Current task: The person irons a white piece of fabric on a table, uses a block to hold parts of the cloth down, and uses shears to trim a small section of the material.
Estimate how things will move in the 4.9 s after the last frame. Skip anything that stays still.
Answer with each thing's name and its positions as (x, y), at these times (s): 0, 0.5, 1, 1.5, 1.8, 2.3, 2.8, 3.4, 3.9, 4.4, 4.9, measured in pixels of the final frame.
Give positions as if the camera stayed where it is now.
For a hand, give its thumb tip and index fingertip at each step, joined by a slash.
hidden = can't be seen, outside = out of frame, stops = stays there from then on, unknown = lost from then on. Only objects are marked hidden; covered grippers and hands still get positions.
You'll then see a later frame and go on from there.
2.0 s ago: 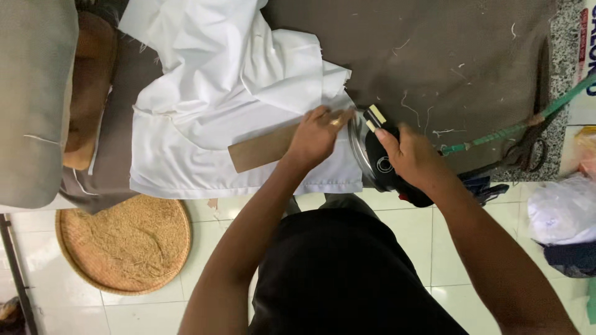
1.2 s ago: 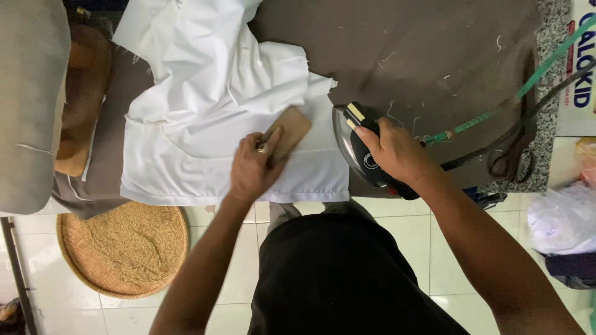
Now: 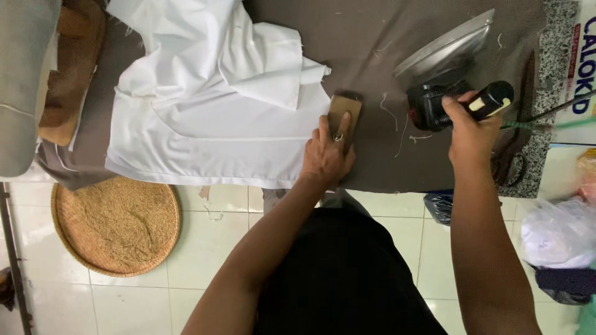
white fabric garment: (214, 98) (214, 98) (214, 98) (214, 98) (219, 108) (220, 101) (275, 20) (244, 73) (241, 92) (239, 86) (234, 75)
black steam iron: (452, 84) (439, 89) (439, 89) (439, 89) (439, 89) (439, 89) (439, 89) (439, 89) (439, 89) (355, 158) (238, 157)
wooden pressing block: (340, 130) (352, 136) (309, 137) (338, 58) (352, 40) stops
left hand: (351, 148)/(346, 114) (273, 148)/(257, 121) (235, 146)/(216, 122) (169, 172)/(130, 180) (125, 183)/(135, 184) (129, 166)/(126, 175) (84, 74)/(84, 84) (146, 133)/(139, 144) (147, 154)/(145, 162) (151, 145)/(144, 164) (144, 148)/(142, 159)
right hand: (450, 99)/(462, 103) (331, 140)/(356, 113) (282, 156)/(273, 138) (319, 67)/(333, 36) (315, 151)/(316, 134) (349, 180)/(343, 168) outside (360, 131)/(366, 136) (443, 129)/(481, 123) (340, 138)/(358, 147) (211, 161)/(238, 139)

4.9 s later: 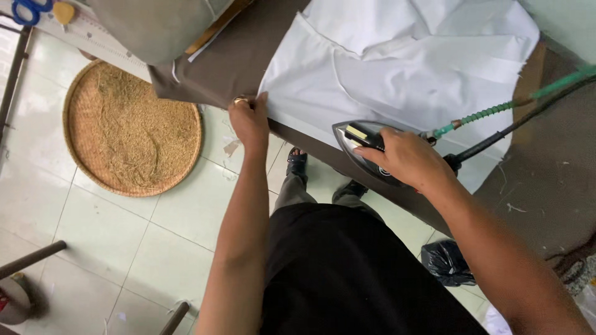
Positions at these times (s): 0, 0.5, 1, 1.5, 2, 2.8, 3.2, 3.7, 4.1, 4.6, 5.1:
white fabric garment: (405, 74) (402, 65) (392, 60) (378, 54) (383, 60) stops
black steam iron: (386, 155) (337, 137) (308, 126) (296, 119) (280, 112) (263, 117) (263, 114) (276, 102) (281, 103) (287, 109) (304, 129)
left hand: (269, 95)/(260, 103) (268, 96)/(258, 97) (274, 74)/(265, 73) (254, 63)/(248, 58) (221, 87)/(218, 81) (261, 151)/(239, 123) (261, 159)/(242, 123) (253, 154)/(238, 121) (251, 143)/(235, 106) (252, 133)/(236, 99) (260, 132)/(243, 96)
right hand: (363, 148)/(385, 137) (310, 128)/(332, 119) (277, 123)/(308, 116) (263, 117)/(296, 108) (245, 106)/(278, 101) (227, 105)/(266, 96) (227, 106)/(254, 91) (231, 102)/(257, 92) (234, 99)/(260, 93) (242, 101)/(271, 94) (270, 113)/(300, 109)

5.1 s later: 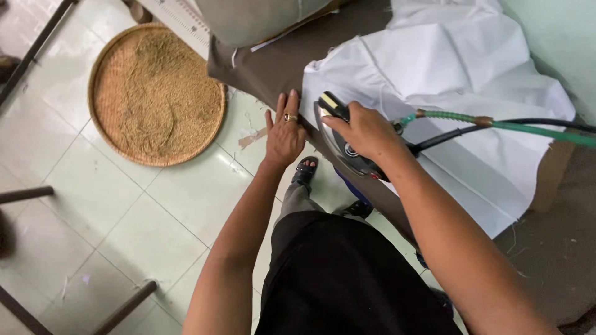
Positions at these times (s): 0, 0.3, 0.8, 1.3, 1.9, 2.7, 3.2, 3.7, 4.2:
black steam iron: (356, 140) (353, 139) (351, 132) (347, 124) (343, 124) (353, 138) (357, 144) (355, 142) (411, 188)
left hand: (300, 133)/(296, 94) (305, 133)/(303, 96) (303, 132)/(301, 97) (298, 135)/(290, 102) (291, 145)/(288, 106) (305, 133)/(299, 98) (306, 127)/(301, 93) (310, 129)/(307, 98) (319, 126)/(312, 100)
right hand: (327, 116)/(351, 121) (325, 115)/(350, 119) (309, 122)/(339, 119) (309, 106)/(333, 107) (306, 104)/(331, 105) (322, 119)/(349, 118) (328, 122)/(354, 124) (329, 121)/(354, 124) (387, 176)/(411, 182)

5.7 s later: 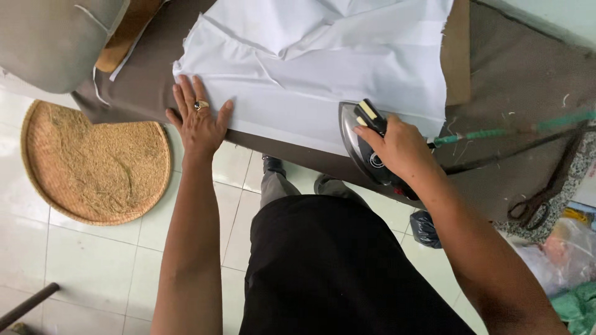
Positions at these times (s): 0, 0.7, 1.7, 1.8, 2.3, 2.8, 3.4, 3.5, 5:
black steam iron: (380, 151) (412, 175) (432, 171) (428, 173) (433, 180) (443, 190) (418, 183) (415, 181) (415, 148)
left hand: (233, 103)/(196, 78) (235, 101)/(197, 76) (237, 103)/(198, 78) (236, 101)/(199, 77) (237, 101)/(198, 76) (236, 100)/(198, 75) (229, 99)/(195, 77) (228, 99)/(194, 77) (247, 116)/(209, 84)
right hand: (357, 128)/(384, 135) (397, 155)/(420, 163) (422, 167)/(435, 155) (419, 168)/(431, 156) (431, 165)/(449, 175) (452, 164)/(457, 182) (411, 184)/(420, 167) (407, 182)/(417, 164) (393, 152)/(391, 141)

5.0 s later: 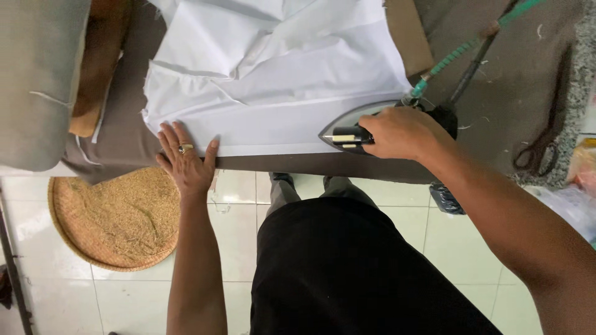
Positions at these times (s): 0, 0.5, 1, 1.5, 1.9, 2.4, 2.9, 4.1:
black steam iron: (386, 128) (379, 147) (365, 140) (401, 141) (406, 156) (403, 156) (376, 157) (398, 157)
wooden pressing block: (409, 33) (409, 33) (409, 33) (411, 21) (447, 4) (325, 128) (264, 144) (312, 130)
left hand: (219, 142)/(175, 123) (218, 141)/(177, 123) (389, 20)/(391, 0) (395, 45)/(427, 33) (431, 40)/outside (327, 145)/(338, 110) (273, 160)/(284, 129) (398, 80)/(406, 66)
right hand: (365, 139)/(362, 128) (358, 159)/(352, 142) (338, 157)/(344, 141) (374, 146)/(387, 127) (381, 160)/(396, 153) (385, 149)/(399, 148) (330, 158)/(361, 155) (384, 135)/(400, 148)

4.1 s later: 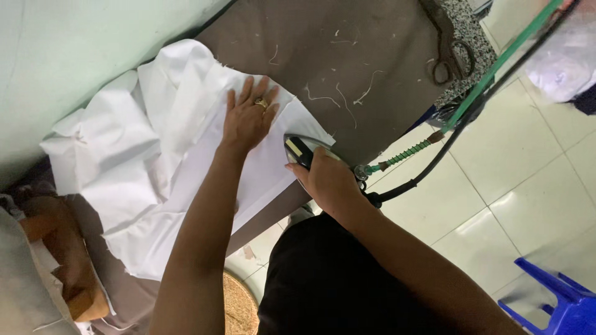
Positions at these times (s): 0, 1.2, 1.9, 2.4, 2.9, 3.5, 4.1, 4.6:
black steam iron: (321, 169) (327, 151) (334, 153) (341, 153) (374, 143) (319, 141) (309, 123) (312, 130)
wooden pressing block: (235, 207) (235, 207) (246, 218) (274, 186) (293, 166) (224, 219) (219, 222) (227, 225)
left hand: (277, 108)/(278, 91) (247, 156)/(239, 140) (267, 222)/(258, 198) (307, 189)/(289, 155) (325, 169)/(309, 136) (251, 210)/(224, 194) (252, 212)/(223, 196) (258, 219)/(238, 197)
right hand: (293, 166)/(321, 158) (301, 120)/(337, 121) (310, 122)/(343, 120) (310, 132)/(347, 123) (348, 125)/(379, 124) (287, 165)/(310, 135) (290, 163)/(300, 136) (305, 156)/(295, 150)

